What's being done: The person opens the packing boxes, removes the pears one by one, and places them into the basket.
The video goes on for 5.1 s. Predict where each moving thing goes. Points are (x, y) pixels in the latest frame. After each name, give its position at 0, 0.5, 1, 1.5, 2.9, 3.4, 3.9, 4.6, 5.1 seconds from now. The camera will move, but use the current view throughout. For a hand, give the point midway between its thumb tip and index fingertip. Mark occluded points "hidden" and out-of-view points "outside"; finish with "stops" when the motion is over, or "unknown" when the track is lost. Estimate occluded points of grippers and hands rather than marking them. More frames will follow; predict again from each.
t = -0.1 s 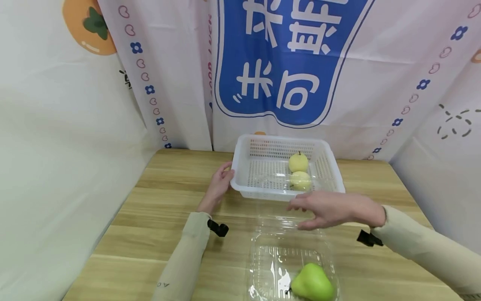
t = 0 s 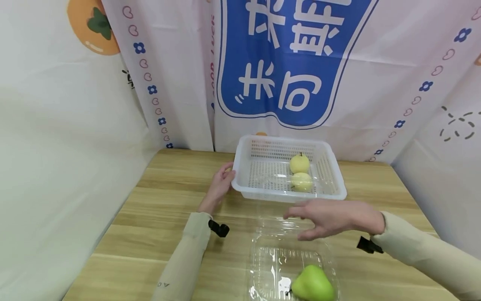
green pear: (313, 284) (313, 284) (313, 290) (313, 291) (286, 237) (286, 197) (283, 175) (278, 148) (277, 148)
right hand: (284, 228) (288, 273) (298, 295) (299, 298) (271, 235) (271, 198) (268, 176) (265, 144) (263, 142)

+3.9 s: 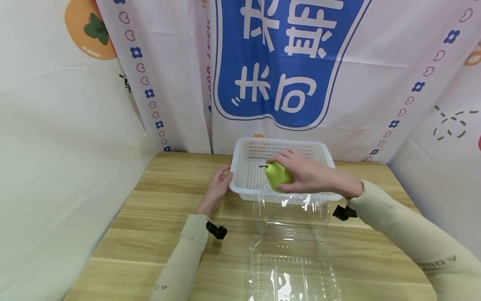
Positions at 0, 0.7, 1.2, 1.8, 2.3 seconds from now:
green pear: (279, 176) (274, 149) (273, 149) (253, 174) (253, 174)
right hand: (265, 176) (261, 145) (260, 144) (261, 152) (261, 150)

